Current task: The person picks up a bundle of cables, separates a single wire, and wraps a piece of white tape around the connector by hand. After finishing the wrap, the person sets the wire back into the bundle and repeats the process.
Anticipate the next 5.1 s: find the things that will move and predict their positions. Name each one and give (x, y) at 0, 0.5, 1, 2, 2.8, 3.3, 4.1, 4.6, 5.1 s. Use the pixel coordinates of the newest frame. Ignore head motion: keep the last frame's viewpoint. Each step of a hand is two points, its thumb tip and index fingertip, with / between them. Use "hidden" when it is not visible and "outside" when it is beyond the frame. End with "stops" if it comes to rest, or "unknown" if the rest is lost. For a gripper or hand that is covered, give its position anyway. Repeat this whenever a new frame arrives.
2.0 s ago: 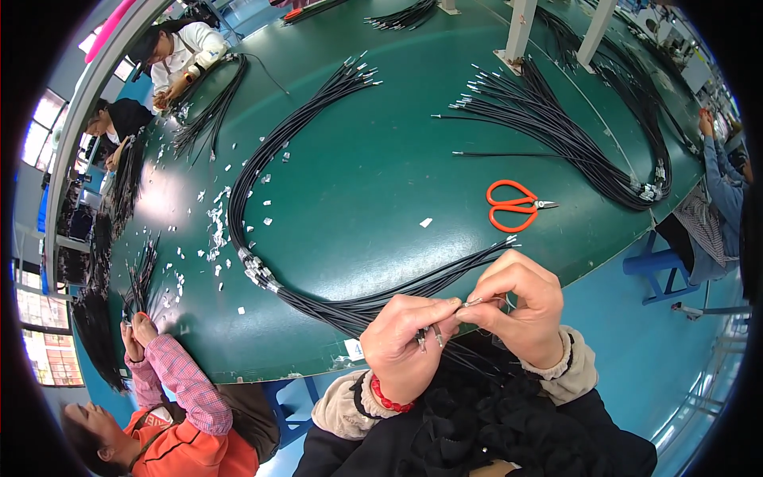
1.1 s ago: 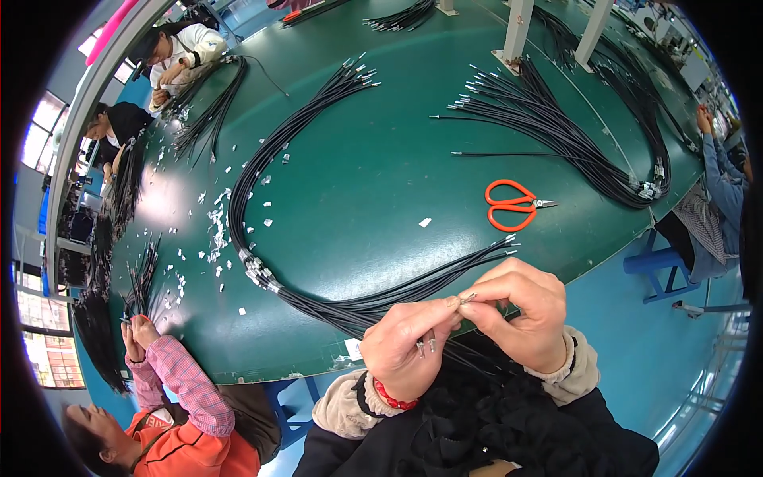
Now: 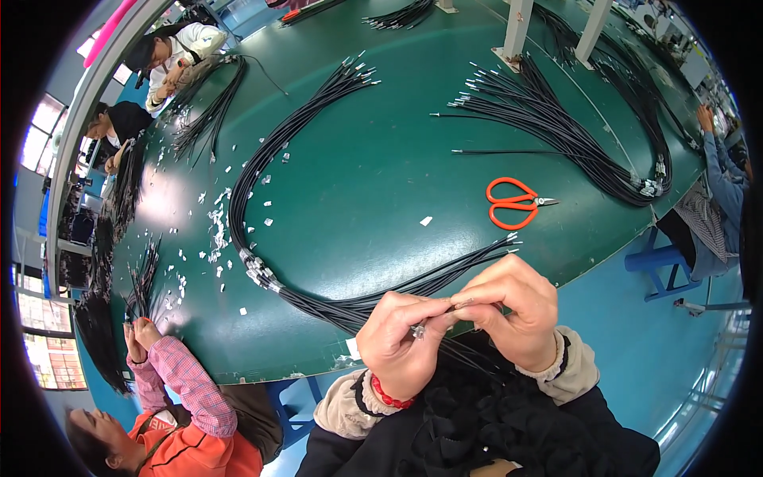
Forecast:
bundle of black cables with metal connectors: (260, 272) (259, 272) (258, 273) (257, 271) (259, 273) (265, 262) (267, 253) stops
thin white strip: (467, 305) (471, 305) (468, 300) (499, 295) (487, 300) (514, 273) (536, 265) (536, 265) (526, 278)
left hand: (452, 309)/(442, 300) (461, 319)/(454, 306) (454, 312)/(446, 301) (451, 312)/(446, 299) (455, 341)/(456, 329) (457, 280)/(459, 264) (467, 279)/(465, 258) (477, 291)/(479, 272) (472, 288)/(474, 275)
right hand: (454, 311)/(465, 300) (458, 316)/(467, 298) (458, 309)/(471, 300) (459, 307)/(478, 291) (454, 335)/(455, 326) (466, 298)/(476, 274) (476, 278)/(476, 249) (482, 299)/(481, 265) (470, 293)/(471, 274)

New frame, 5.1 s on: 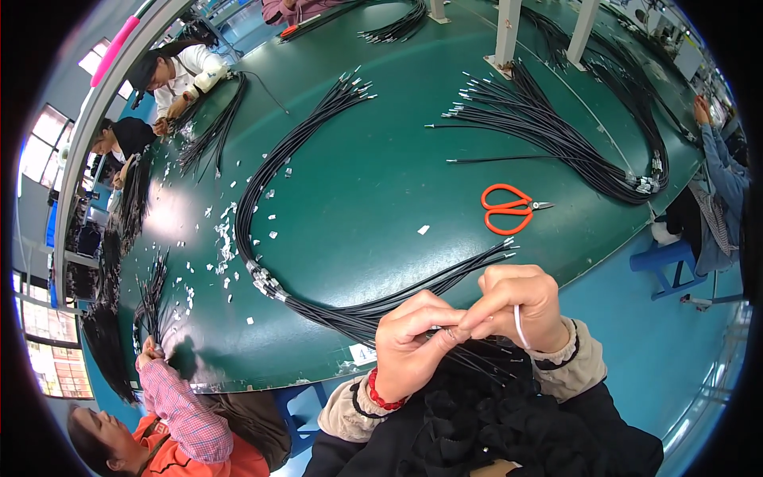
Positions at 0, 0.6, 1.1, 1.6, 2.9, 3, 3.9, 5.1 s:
thin white strip: (519, 326) (500, 315) (490, 293) (487, 285) (488, 290) (489, 289) (488, 290) (481, 290)
left hand: (465, 327)/(468, 316) (462, 309)/(456, 297) (466, 304)/(460, 289) (472, 298)/(466, 285) (469, 305)/(462, 297) (465, 303)/(463, 297) (472, 302)/(464, 292) (470, 301)/(457, 288)
right hand: (461, 335)/(464, 318) (474, 342)/(464, 270) (484, 300)/(490, 284) (475, 318)/(497, 296) (473, 302)/(491, 289) (474, 302)/(493, 289) (472, 295)/(483, 284) (476, 299)/(496, 290)

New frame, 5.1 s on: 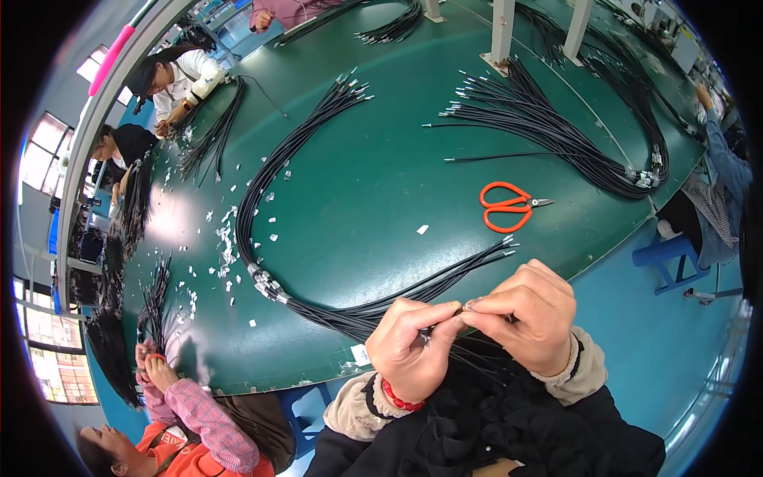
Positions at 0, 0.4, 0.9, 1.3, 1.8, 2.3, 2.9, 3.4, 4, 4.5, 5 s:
thin white strip: (471, 305) (473, 305) (469, 302) (471, 311) (474, 309) (495, 295) (511, 298) (506, 293) (501, 312) (489, 311) (478, 304)
left hand: (461, 314)/(448, 301) (458, 314)/(449, 303) (457, 312)/(454, 304) (458, 322)/(457, 309) (455, 318)/(459, 306) (460, 336)/(466, 328) (449, 310)/(452, 297) (452, 314)/(450, 298) (454, 323)/(436, 326) (450, 322)/(430, 322) (452, 317)/(438, 300)
right hand: (466, 314)/(486, 306) (467, 313)/(488, 302) (465, 312)/(472, 300) (466, 316)/(466, 302) (468, 315)/(482, 304) (460, 330)/(463, 315) (465, 329)/(473, 313) (465, 314)/(466, 303) (458, 327)/(454, 317) (457, 333)/(451, 317) (473, 314)/(469, 296)

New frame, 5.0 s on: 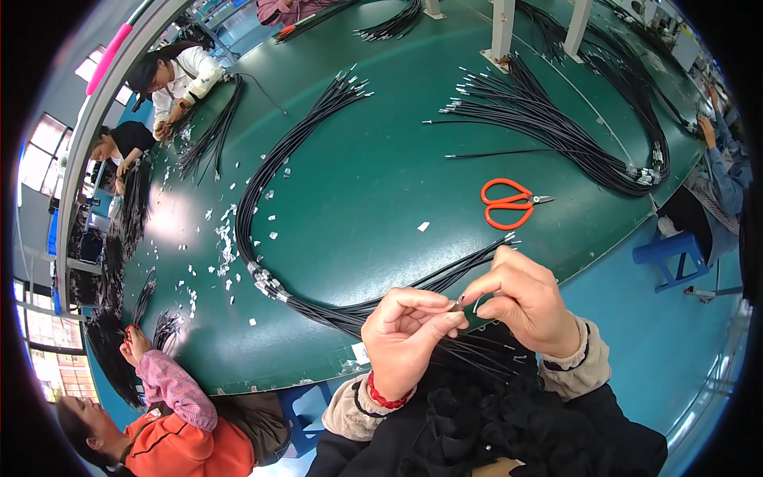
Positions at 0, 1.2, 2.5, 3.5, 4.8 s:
thin white strip: (478, 304) (476, 301) (476, 304) (465, 316) (463, 317)
left hand: (452, 316)/(438, 299) (459, 307)/(447, 298) (460, 316)/(452, 304) (446, 323)/(447, 312) (446, 325)/(431, 316)
right hand: (473, 314)/(470, 295) (461, 319)/(481, 300) (461, 318)/(474, 302) (465, 319)/(479, 312) (458, 323)/(471, 310)

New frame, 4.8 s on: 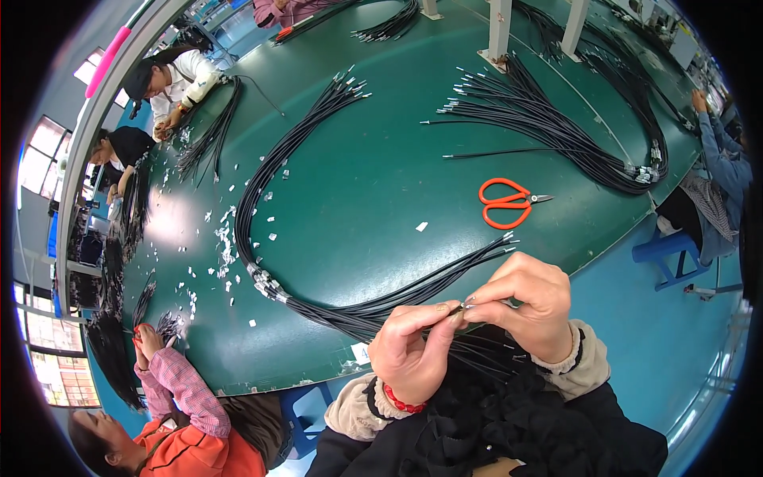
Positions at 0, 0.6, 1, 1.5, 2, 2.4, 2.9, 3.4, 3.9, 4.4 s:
thin white strip: (470, 306) (495, 309) (466, 309) (464, 315) (463, 312) (462, 302) (463, 305) (458, 303) (460, 302) (474, 300)
right hand: (466, 313)/(478, 299) (465, 311)/(476, 302) (462, 318)/(480, 306) (456, 322)/(461, 303) (453, 317)/(461, 302) (453, 309)/(468, 298) (456, 313)/(464, 292) (456, 308)/(458, 295) (455, 312)/(474, 303) (450, 314)/(455, 294)

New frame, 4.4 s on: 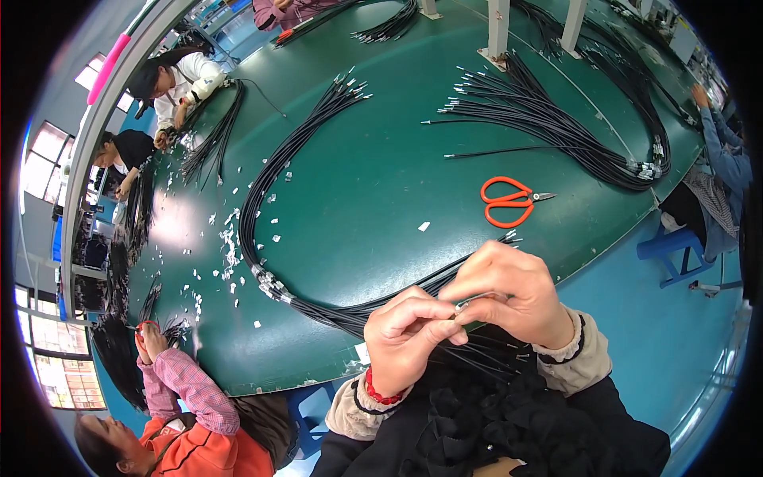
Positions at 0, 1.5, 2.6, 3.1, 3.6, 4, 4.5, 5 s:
bundle of black cables with metal connectors: (271, 285) (275, 295) (292, 302) (268, 278) (251, 282) (264, 282) (272, 284) (276, 284)
thin white strip: (477, 298) (496, 298) hidden hidden hidden hidden hidden hidden
left hand: (453, 321)/(452, 311) (460, 319)/(456, 313) (473, 323)/(470, 317) (413, 305)/(412, 286) (434, 258)/(430, 240) (420, 252)/(411, 243) (430, 260)/(419, 248) (424, 261)/(416, 249)
right hand: (454, 312)/(458, 292) (462, 322)/(464, 306) (476, 307)/(472, 305) (433, 341)/(434, 330) (440, 347)/(430, 329) (476, 265)/(472, 241) (435, 249)/(427, 217) (446, 251)/(442, 238)

